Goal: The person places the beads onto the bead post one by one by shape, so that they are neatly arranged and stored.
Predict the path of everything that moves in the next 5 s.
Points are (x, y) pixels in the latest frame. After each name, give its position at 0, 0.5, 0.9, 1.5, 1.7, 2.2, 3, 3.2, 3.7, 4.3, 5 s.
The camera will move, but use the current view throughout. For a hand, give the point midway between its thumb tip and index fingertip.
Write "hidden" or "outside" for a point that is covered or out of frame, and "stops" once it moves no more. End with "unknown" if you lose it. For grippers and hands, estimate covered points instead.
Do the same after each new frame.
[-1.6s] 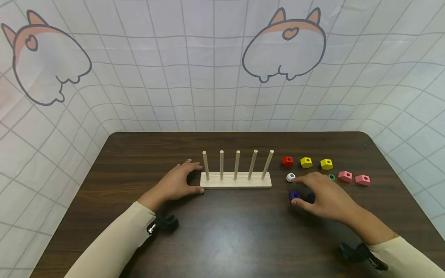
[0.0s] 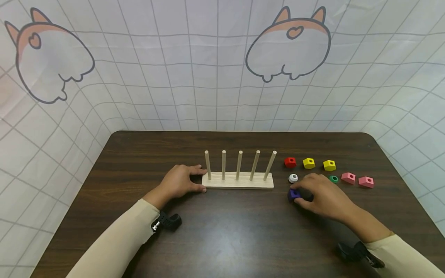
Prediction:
purple cube bead: (294, 195) (291, 178) (292, 168) (288, 152) (284, 148) (274, 145) (257, 146) (254, 146) (244, 147) (233, 147) (223, 146)
right hand: (290, 193) (288, 178) (289, 168) (284, 153) (281, 150) (271, 147) (254, 147) (251, 147) (241, 147) (231, 147) (220, 146)

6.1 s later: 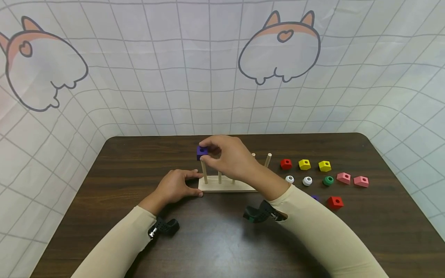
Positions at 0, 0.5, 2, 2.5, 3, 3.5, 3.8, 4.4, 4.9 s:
purple cube bead: (203, 153) (201, 157) (203, 165) (204, 171) (205, 178) stops
right hand: (201, 153) (200, 156) (206, 159) (206, 168) (208, 175) (208, 175) (210, 172) (231, 180) (261, 183)

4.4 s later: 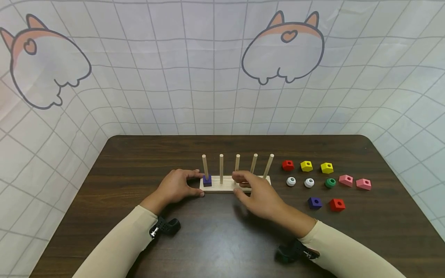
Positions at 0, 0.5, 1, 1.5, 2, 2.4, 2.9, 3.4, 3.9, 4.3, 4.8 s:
purple cube bead: (315, 202) (315, 202) (315, 202) (315, 202) (315, 201) (312, 200) (301, 189) (295, 175) (290, 162) (284, 156) (272, 151)
right hand: (232, 180) (263, 184) (294, 183) (306, 197) (311, 201) (309, 199) (300, 190) (295, 176) (290, 166) (284, 158) (274, 154)

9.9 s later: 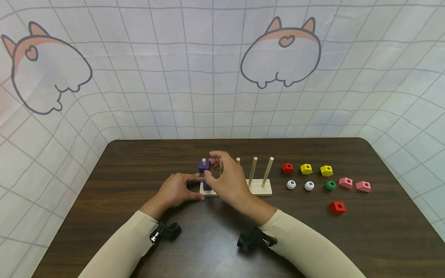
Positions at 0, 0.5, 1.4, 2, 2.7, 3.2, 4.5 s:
purple cube bead: (204, 166) (205, 171) (206, 180) stops
right hand: (208, 162) (209, 170) (210, 178) (212, 176) (231, 185) (261, 187) (325, 201)

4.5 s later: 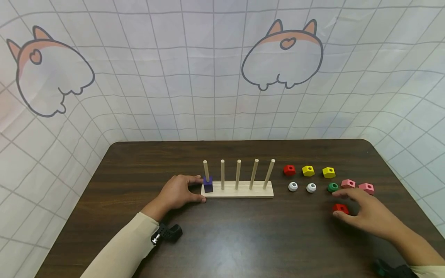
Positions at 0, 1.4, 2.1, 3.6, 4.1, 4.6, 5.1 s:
red cube bead: (341, 209) (320, 200) (296, 183) (269, 154) (258, 152) (245, 153) (231, 154)
right hand: (327, 203) (315, 198) (294, 183) (270, 155) (258, 154) (245, 154) (232, 154)

